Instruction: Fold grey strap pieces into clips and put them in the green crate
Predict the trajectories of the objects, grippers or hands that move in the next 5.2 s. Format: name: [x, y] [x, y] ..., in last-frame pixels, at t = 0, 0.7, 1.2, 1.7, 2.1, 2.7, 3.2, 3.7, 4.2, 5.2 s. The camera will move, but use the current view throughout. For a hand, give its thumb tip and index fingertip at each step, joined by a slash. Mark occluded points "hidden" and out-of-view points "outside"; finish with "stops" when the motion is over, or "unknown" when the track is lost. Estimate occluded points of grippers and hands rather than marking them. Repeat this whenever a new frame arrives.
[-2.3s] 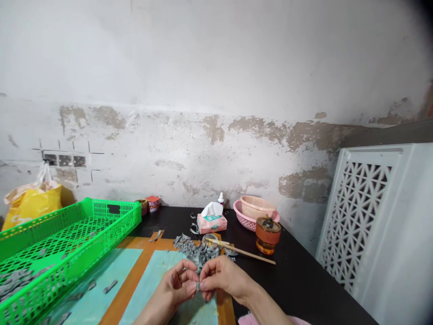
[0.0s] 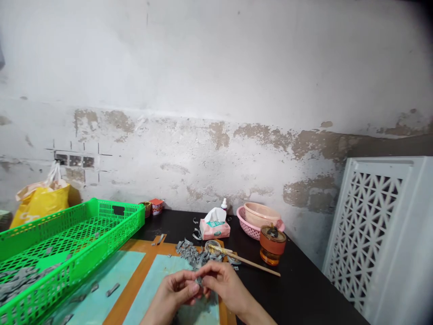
left hand: [202, 284]/[201, 284] [202, 286]/[201, 290] [204, 289]/[202, 294] [204, 285]/[204, 289] [199, 286]/[201, 280] [198, 284]/[202, 280] [197, 283]/[201, 277] [197, 282]/[199, 279] [198, 282]/[195, 289] [196, 281]/[197, 289]
right hand: [200, 280]/[196, 278] [201, 292]/[203, 287] [204, 295]/[204, 285] [201, 289]/[204, 273] [200, 287]/[204, 273] [200, 286]/[205, 274] [200, 285]/[206, 276] [199, 285]/[208, 277] [194, 288]/[200, 279] [196, 285]/[202, 281]

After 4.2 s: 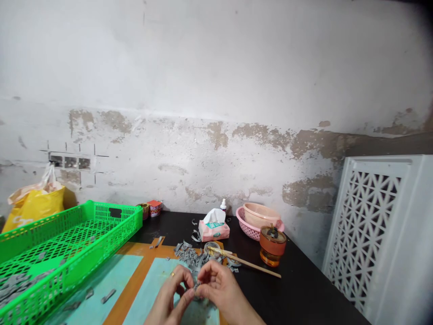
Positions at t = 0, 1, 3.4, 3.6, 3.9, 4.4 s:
left hand: [197, 287]/[194, 294] [195, 286]/[196, 294] [148, 294]/[151, 297] [154, 308]/[155, 315] [176, 285]/[171, 294] unknown
right hand: [192, 293]/[199, 283] [195, 290]/[201, 285] [202, 281]/[197, 285] [204, 280]/[199, 282] [197, 282]/[196, 287] [199, 283]/[197, 289]

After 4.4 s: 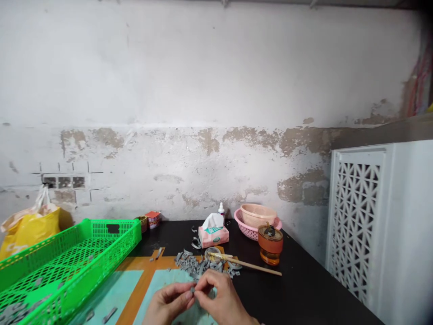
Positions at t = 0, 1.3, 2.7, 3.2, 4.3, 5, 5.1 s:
grey strap piece: [193, 290] [194, 298] [198, 309] [198, 310] [197, 318] [191, 293] [187, 289]
right hand: [200, 292]/[198, 298] [194, 308]/[195, 303] [199, 314]/[197, 310] [198, 317]/[203, 309] [196, 318]/[196, 315] [194, 304]/[198, 298] [194, 304]/[196, 291]

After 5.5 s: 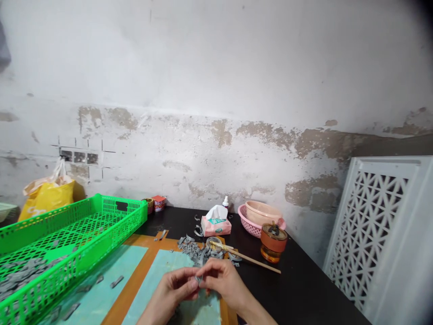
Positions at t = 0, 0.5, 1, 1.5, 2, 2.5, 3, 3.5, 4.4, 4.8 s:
right hand: [197, 284]/[196, 278] [196, 284]/[199, 280] [195, 283]/[201, 278] [198, 285]/[205, 272] [200, 286]/[208, 274] [200, 281]/[206, 270] [197, 282]/[205, 270] [204, 283]/[208, 268] [200, 283]/[207, 271] [197, 277]/[200, 274]

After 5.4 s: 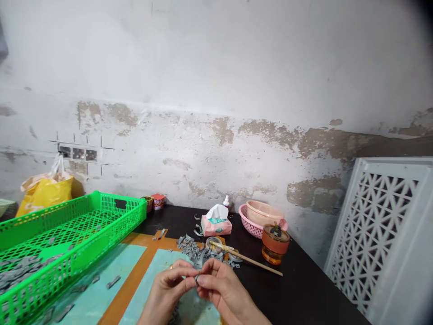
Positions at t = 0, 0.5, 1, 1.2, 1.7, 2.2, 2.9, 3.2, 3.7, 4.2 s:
left hand: [198, 279]/[199, 278] [198, 281]/[199, 281] [198, 281]/[201, 279] [198, 283]/[200, 283] [199, 284]/[203, 283] [197, 282]/[199, 283] [196, 281]/[193, 286] [197, 283]/[194, 294] [195, 278]/[195, 290] [190, 269]/[190, 276]

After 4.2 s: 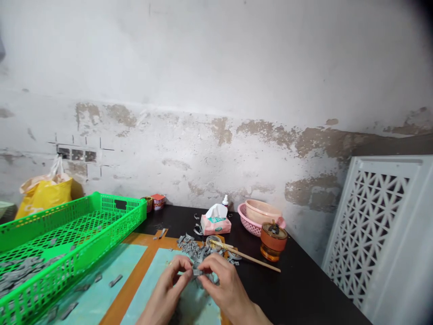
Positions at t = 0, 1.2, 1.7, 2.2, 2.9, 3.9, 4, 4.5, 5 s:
grey strap piece: hidden hidden [196, 266] [196, 271] [197, 270] [199, 275] [198, 274] [203, 276] [198, 281]
right hand: [203, 278]/[197, 275] [197, 278]/[193, 283] [206, 266]/[200, 270] [200, 268]/[198, 271] [198, 271]/[201, 270] [198, 279]/[202, 272] [197, 277]/[203, 270] [204, 271]/[197, 274] [202, 284]/[201, 284]

